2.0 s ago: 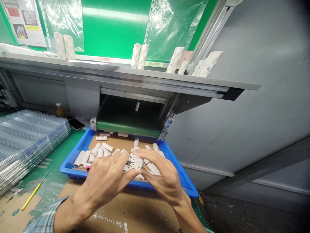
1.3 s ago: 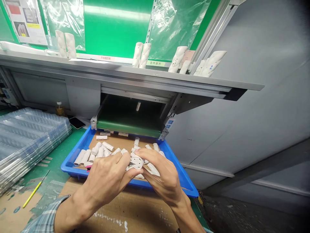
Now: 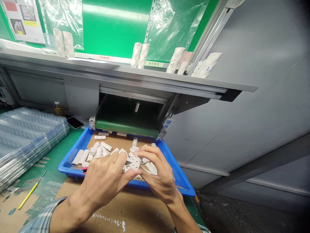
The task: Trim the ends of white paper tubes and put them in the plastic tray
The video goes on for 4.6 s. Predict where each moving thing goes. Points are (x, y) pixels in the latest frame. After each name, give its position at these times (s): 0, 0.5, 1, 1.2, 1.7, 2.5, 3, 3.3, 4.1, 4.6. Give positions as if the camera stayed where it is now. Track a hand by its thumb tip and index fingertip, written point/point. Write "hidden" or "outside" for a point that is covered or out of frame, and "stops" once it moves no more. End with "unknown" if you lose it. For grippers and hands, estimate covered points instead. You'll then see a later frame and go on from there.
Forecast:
white paper tube: (134, 162) (135, 162) (135, 161) (135, 159) (137, 158) (135, 159) (136, 158) (136, 159) (135, 161) (133, 175)
pink utility knife: (86, 171) (87, 172) (90, 167) hidden hidden hidden hidden hidden (111, 156) (112, 172)
left hand: (137, 167)/(124, 167) (137, 168)/(124, 168) (136, 168)/(132, 157) (134, 165)/(135, 151) (126, 159)/(136, 147) (124, 160)/(135, 151) (124, 160)/(134, 152) (124, 161)/(134, 151) (124, 161)/(130, 149) (133, 176)/(142, 173)
right hand: (136, 162)/(135, 154) (137, 163)/(139, 155) (135, 163)/(139, 155) (134, 164)/(136, 151) (135, 161)/(138, 152) (135, 161)/(135, 152) (135, 162)/(137, 152) (136, 161)/(137, 152) (135, 164)/(137, 153) (139, 170)/(150, 148)

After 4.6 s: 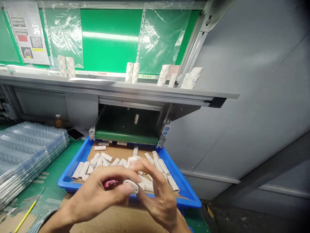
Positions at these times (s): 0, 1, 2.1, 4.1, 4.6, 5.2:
white paper tube: (131, 186) (133, 171) (138, 164) hidden hidden hidden
white paper tube: (137, 118) (137, 118) (137, 118) hidden (139, 122) (138, 161)
pink utility knife: (110, 184) (84, 175) (121, 177) hidden hidden (95, 185)
left hand: (131, 188)/(139, 183) (135, 178)/(119, 176) (133, 176)/(132, 158) unknown
right hand: (137, 181)/(145, 158) (132, 174)/(129, 161) (144, 156)/(137, 148) unknown

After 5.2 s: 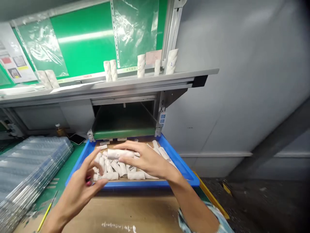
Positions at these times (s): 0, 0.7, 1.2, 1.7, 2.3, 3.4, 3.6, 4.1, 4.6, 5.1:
pink utility knife: (89, 182) (102, 159) (99, 160) (100, 167) (100, 169) (76, 170) (76, 171) (75, 171) (104, 164) (103, 163)
left hand: (102, 177)/(99, 154) (120, 157)/(121, 147) (116, 158)/(118, 147) (116, 161)/(119, 150) (117, 161)/(119, 148) (116, 159)/(115, 153) (116, 160)/(115, 153) (117, 162)/(115, 151) (115, 157)/(119, 152) (114, 157)/(120, 150)
right hand: (117, 156)/(112, 148) (123, 156)/(123, 147) (127, 153)/(119, 145) (130, 151)/(121, 148) (131, 150)/(121, 146) (122, 159)/(119, 151) stops

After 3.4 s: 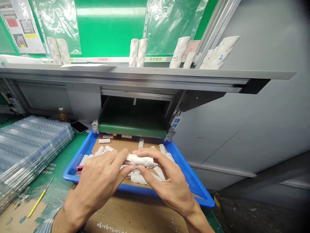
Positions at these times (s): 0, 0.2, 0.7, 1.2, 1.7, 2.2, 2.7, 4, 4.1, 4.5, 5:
white paper tube: (139, 161) (138, 161) (140, 163) (137, 161) (136, 160) (139, 157) (138, 157) (135, 163) stops
pink utility knife: (81, 168) (81, 169) (80, 170) (114, 166) (113, 164) (110, 161) (110, 165) (84, 166) (83, 165) (83, 168) (81, 172)
left hand: (131, 164)/(128, 154) (131, 165)/(128, 155) (132, 168)/(130, 153) (130, 162)/(135, 155) (128, 161)/(136, 153) (130, 160)/(130, 150) (130, 159)/(131, 152) (136, 170)/(123, 166) (137, 171)/(122, 167) (136, 170)/(123, 169) (134, 170)/(123, 172)
right hand: (139, 165)/(137, 154) (138, 166)/(137, 156) (140, 168)/(138, 158) (140, 167)/(137, 157) (140, 166)/(138, 155) (142, 165)/(142, 143) (142, 165)/(142, 146) (138, 167)/(131, 154) (138, 168)/(131, 156) stops

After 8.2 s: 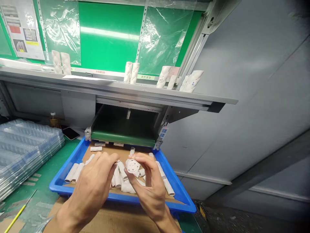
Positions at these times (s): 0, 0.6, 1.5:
left hand: (116, 165)/(121, 157) (120, 171)/(129, 160) (118, 170)/(129, 160)

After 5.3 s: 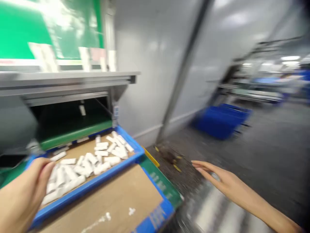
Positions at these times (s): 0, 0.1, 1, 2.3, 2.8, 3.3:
white paper tube: (83, 111) (83, 111) (86, 154) (87, 162) (89, 161) (90, 160)
pink utility knife: hidden hidden (46, 173) (52, 175) stops
right hand: (195, 167)/(188, 164) (152, 147)/(147, 145) (73, 159)/(67, 149) (80, 161)/(76, 151) (81, 159)/(77, 151) (82, 159)/(77, 148)

